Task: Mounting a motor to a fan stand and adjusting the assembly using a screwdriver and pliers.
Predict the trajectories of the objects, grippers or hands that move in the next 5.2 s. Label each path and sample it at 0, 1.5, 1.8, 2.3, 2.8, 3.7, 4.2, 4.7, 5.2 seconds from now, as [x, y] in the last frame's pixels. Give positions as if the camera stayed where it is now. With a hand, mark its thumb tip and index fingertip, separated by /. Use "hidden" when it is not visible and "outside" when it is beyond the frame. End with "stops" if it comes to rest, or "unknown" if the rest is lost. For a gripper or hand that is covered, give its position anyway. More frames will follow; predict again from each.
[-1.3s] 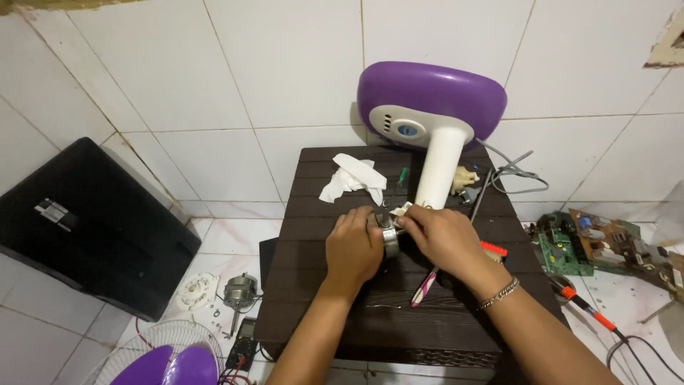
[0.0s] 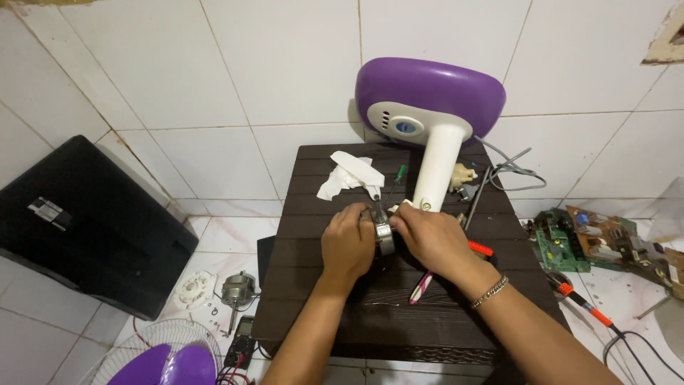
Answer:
metal fan motor with shaft: [383, 232] [382, 234] [383, 233] [382, 233] [381, 232] [384, 241] [372, 231] stops
orange utility knife: [478, 247] [481, 235] [479, 235] [477, 235] [481, 230] [499, 236] [471, 207] [462, 208] [473, 219]
left hand: [366, 219]/[368, 209] [363, 219]/[370, 210] [365, 219]/[369, 209] [364, 218]/[370, 209] [363, 218]/[369, 208] [369, 224]/[370, 213] [367, 201]/[376, 200] stops
right hand: [393, 223]/[402, 224] [394, 224]/[405, 228] [392, 229]/[404, 232] [389, 230]/[406, 234] [394, 235]/[408, 239] [414, 216]/[410, 210] [392, 215]/[391, 213] [385, 217]/[387, 218] [391, 230]/[393, 226]

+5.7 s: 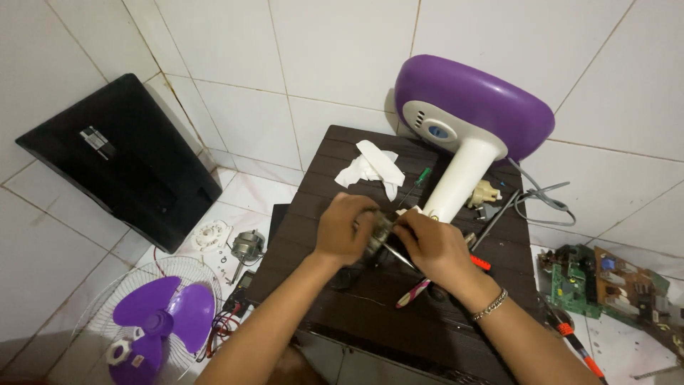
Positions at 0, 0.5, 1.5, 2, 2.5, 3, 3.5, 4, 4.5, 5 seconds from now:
orange utility knife: [478, 262] [478, 274] [476, 274] [475, 274] [473, 269] [472, 268] [473, 256] [474, 236] [467, 236] [466, 228]
left hand: [371, 212]/[377, 208] [370, 212]/[378, 205] [368, 211]/[376, 205] [365, 207]/[373, 203] [364, 207]/[372, 203] [361, 209]/[371, 203] [362, 206]/[371, 202] [373, 197]/[374, 188] [376, 198]/[381, 197] [376, 201]/[382, 198]
right hand: [398, 232]/[400, 226] [398, 233]/[404, 230] [397, 232]/[401, 229] [397, 229]/[400, 228] [393, 228]/[397, 226] [391, 229]/[398, 224] [393, 224]/[401, 221] [396, 217]/[394, 211] [388, 215]/[393, 213] [385, 216]/[391, 219]

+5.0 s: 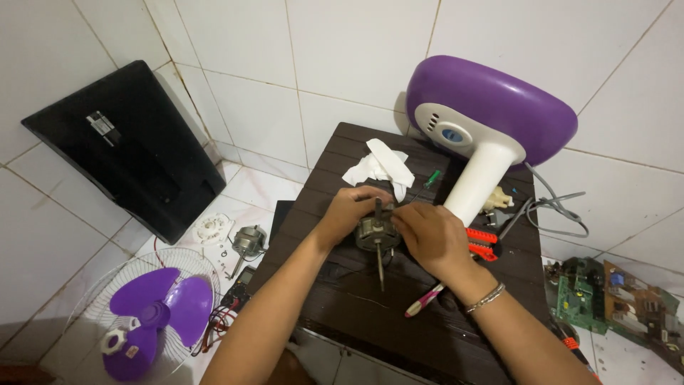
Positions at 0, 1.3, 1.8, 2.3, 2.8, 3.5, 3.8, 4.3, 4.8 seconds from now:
orange utility knife: [478, 234] [477, 228] [478, 222] [479, 228] [478, 226] [481, 237] [480, 235] [480, 242] [483, 250]

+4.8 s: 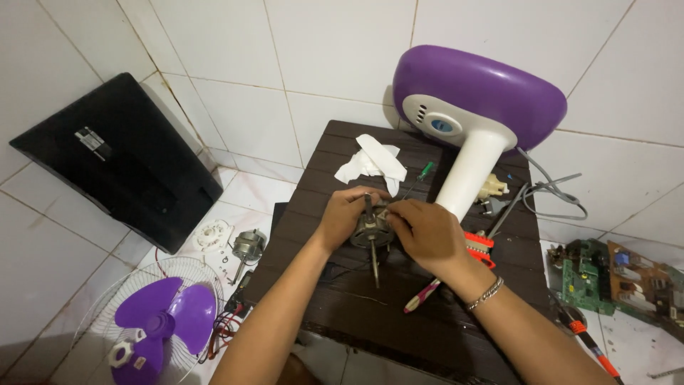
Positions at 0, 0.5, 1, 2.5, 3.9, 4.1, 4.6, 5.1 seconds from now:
metal fan motor with shaft: [372, 228] [371, 228] [371, 229] [371, 228] [341, 244] [347, 246] [345, 244] [350, 241]
orange utility knife: [476, 240] [473, 239] [471, 241] [472, 235] [504, 343] [492, 327] [442, 252] [436, 239]
left hand: [380, 195]/[387, 193] [380, 196]/[387, 194] [380, 196]/[387, 194] [379, 193]/[386, 192] [357, 249]/[333, 220] [365, 244]/[339, 217] [366, 235]/[353, 213] [369, 236]/[363, 221]
right hand: [390, 214]/[389, 211] [388, 217]/[387, 211] [385, 223]/[384, 217] [389, 220]/[392, 217] [415, 287]/[408, 276] [399, 287]/[393, 278] [368, 265]/[363, 259] [367, 259]/[361, 254]

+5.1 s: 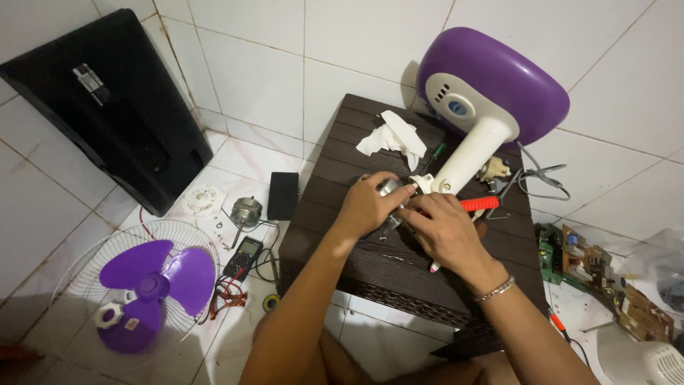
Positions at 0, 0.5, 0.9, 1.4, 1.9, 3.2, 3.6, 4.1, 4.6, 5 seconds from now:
orange utility knife: [474, 204] [483, 214] [486, 216] [493, 197] [484, 162] [473, 151] [481, 150] stops
left hand: [415, 199]/[401, 187] [418, 191]/[399, 181] [418, 191]/[397, 181] [410, 181]/[395, 168] [407, 170]/[399, 169] [404, 168]/[396, 170] [406, 168]/[398, 170] stops
right hand: [409, 220]/[402, 216] [414, 218]/[406, 213] [415, 217]/[408, 212] [424, 206]/[415, 202] [424, 193]/[418, 187] [422, 189]/[416, 187] [427, 187]/[419, 183] [426, 185]/[418, 183] [424, 187]/[418, 185] [421, 189]/[415, 186]

